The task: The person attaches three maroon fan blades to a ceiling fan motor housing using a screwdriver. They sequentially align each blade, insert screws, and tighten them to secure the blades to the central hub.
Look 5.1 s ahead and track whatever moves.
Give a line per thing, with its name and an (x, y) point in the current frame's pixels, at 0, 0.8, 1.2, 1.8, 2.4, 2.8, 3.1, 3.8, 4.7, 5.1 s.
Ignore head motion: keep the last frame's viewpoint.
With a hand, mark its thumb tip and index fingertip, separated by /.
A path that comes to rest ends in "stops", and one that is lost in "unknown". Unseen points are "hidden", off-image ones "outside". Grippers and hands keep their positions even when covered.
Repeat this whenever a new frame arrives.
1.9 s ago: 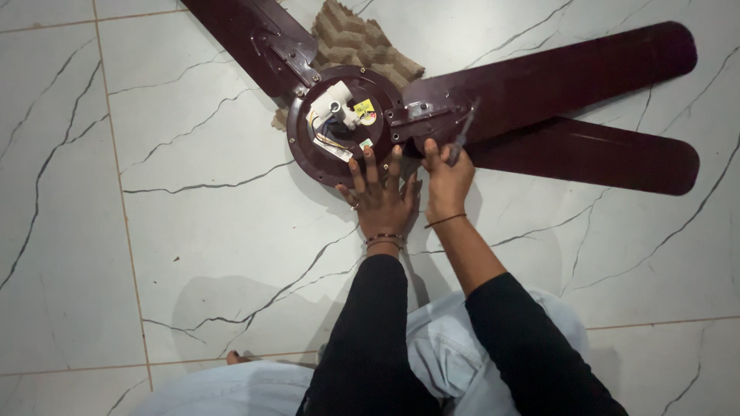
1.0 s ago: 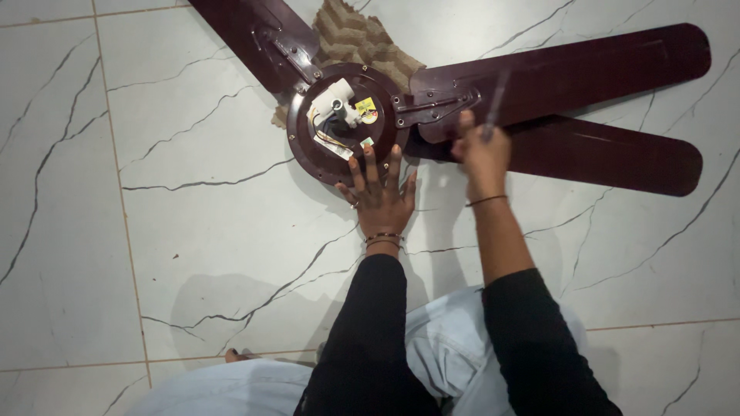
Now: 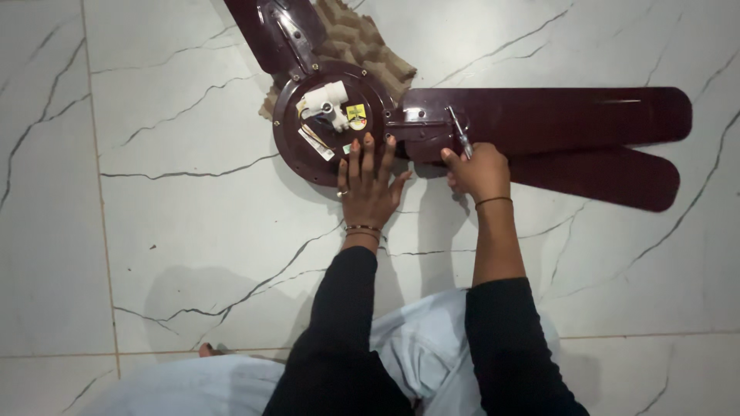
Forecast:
screwdriver: (461, 135) (465, 126) (564, 21) outside outside (496, 50) (510, 40) (504, 42) (439, 47) (398, 85)
right hand: (443, 153)/(459, 169) (448, 153)/(471, 163) (523, 53)/(534, 54) outside outside (502, 74)/(500, 69) (508, 64)/(507, 63) (505, 64)/(505, 65) (433, 82)/(439, 75) (404, 105)/(401, 90)

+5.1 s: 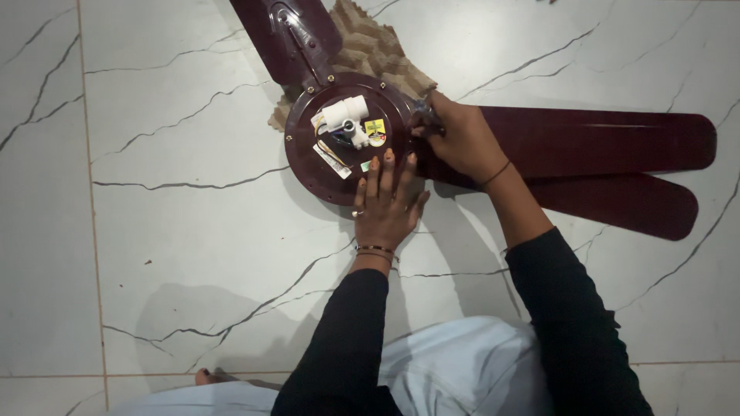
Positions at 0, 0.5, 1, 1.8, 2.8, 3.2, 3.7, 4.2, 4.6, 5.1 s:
screwdriver: (416, 109) (395, 114) (392, 112) (504, 95) (456, 123) (455, 124) (454, 123) (436, 116) (438, 103) (440, 112)
small metal screw: (554, 14) (554, 14) (554, 14) (554, 14) (425, 123) stops
right hand: (420, 130)/(419, 114) (418, 127)/(424, 119) (417, 124)/(425, 117) (500, 102)/(516, 84) (456, 129)/(461, 114) (463, 135)/(450, 118) (463, 136)/(447, 119) (415, 119)/(439, 112) (411, 96)/(443, 48) (429, 108)/(445, 100)

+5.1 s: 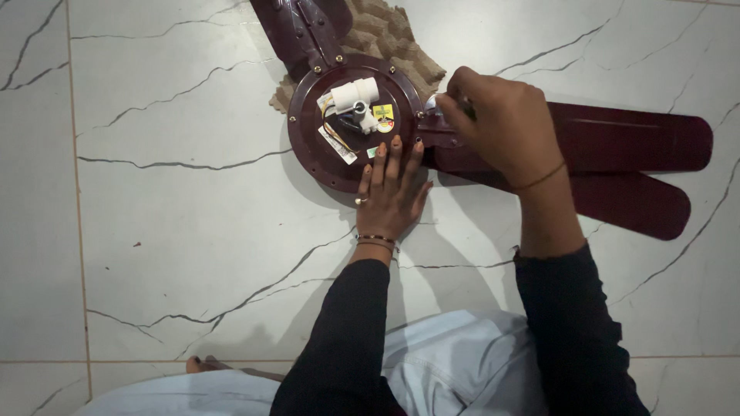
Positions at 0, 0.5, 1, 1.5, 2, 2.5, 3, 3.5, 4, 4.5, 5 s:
screwdriver: (449, 104) (447, 103) (442, 106) (445, 102) (434, 101) (434, 102) (430, 92) (436, 103) (414, 93) (432, 101) (434, 90)
right hand: (438, 99)/(454, 92) (442, 96)/(454, 87) (441, 103)/(462, 82) (432, 105)/(454, 79) (421, 100)/(428, 83) (437, 112)/(423, 99) (410, 92)/(433, 70) (449, 117)/(420, 97) (406, 98)/(407, 69) (445, 98)/(435, 87) (421, 85)/(435, 66)

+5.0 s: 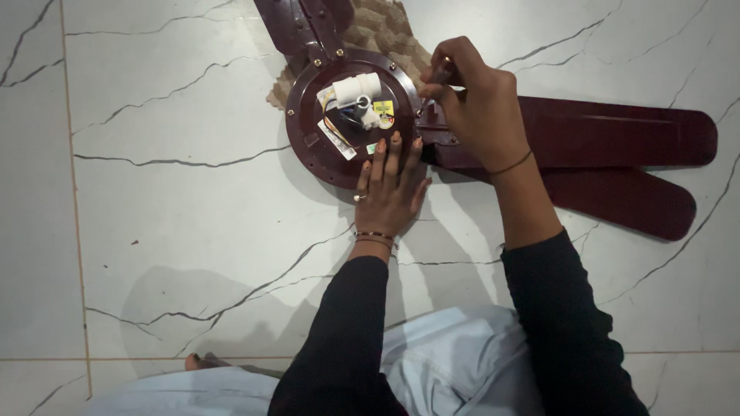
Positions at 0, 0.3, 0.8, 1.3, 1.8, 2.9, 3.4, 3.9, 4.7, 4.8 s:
screwdriver: (436, 86) (453, 97) (437, 104) (443, 97) (433, 87) (441, 95) (450, 91) (446, 97) (424, 85) (432, 81)
right hand: (423, 80)/(437, 61) (424, 73)/(450, 76) (461, 75)/(439, 116) (488, 55)/(452, 85) (457, 43)/(444, 70) (476, 47)/(463, 68) (512, 36)/(500, 52) (520, 63)/(519, 49) (426, 51)/(413, 75) (437, 35)/(435, 82)

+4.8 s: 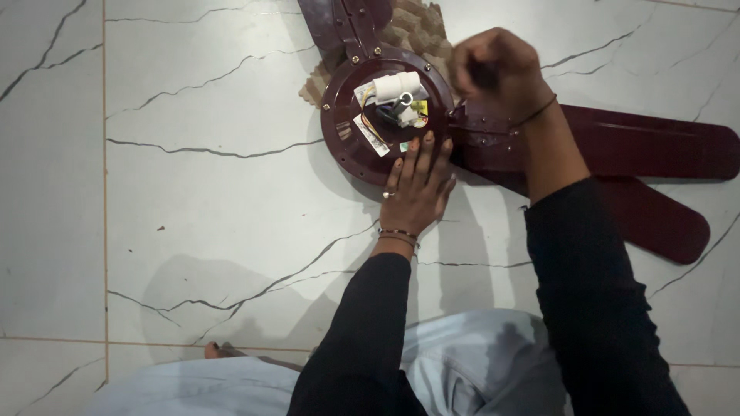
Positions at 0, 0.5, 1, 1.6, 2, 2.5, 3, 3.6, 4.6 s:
screwdriver: (472, 86) (481, 98) (479, 89) (495, 94) (463, 103) (459, 109) (456, 108) (565, 141) (684, 106)
left hand: (450, 176)/(448, 142) (452, 179)/(450, 144) (453, 180)/(452, 145) (448, 174)/(448, 142) (442, 174)/(441, 140) (440, 176)/(437, 142) (440, 177)/(437, 142) (443, 182)/(442, 146) outside
right hand: (482, 40)/(474, 86) (562, 48)/(528, 81) (501, 33)/(488, 64) (515, 119)/(509, 83) (487, 125)/(471, 83) (471, 135)/(484, 122) (450, 113)/(480, 117) (553, 139)/(557, 146) (682, 115)/(641, 113)

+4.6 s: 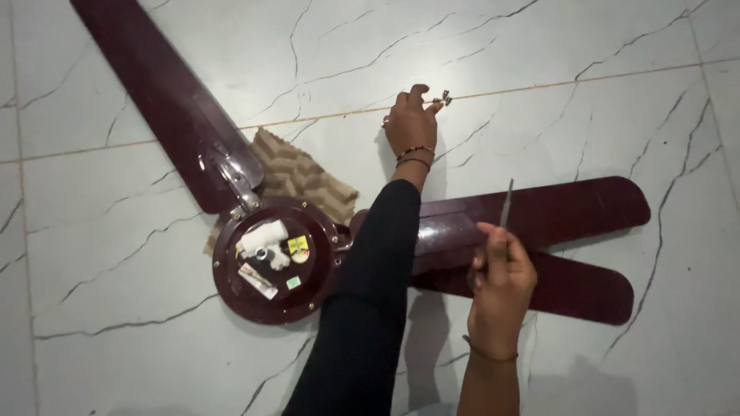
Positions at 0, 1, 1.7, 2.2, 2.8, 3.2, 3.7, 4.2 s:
screwdriver: (504, 220) (461, 236) (438, 246) (424, 240) stops
maroon fan blade: (503, 222) (503, 222) (498, 226) (498, 214) (498, 211) (492, 212) (489, 203) (493, 204)
small metal screw: (436, 101) hidden (328, 284) (327, 281) (331, 278) (329, 276) (328, 282) (328, 283)
left hand: (438, 105)/(427, 96) (327, 285)/(323, 278) (328, 288)/(321, 279) (329, 284)/(317, 279) (334, 282)/(323, 281) (335, 281)/(321, 276) (335, 288)/(320, 288) (334, 287)/(319, 287)
right hand: (500, 232)/(475, 230) (454, 254)/(442, 241) (401, 273)/(435, 260) (405, 268)/(419, 259) (405, 266)/(415, 256) (401, 263)/(409, 253) (404, 259)/(417, 248) (405, 261)/(414, 254)

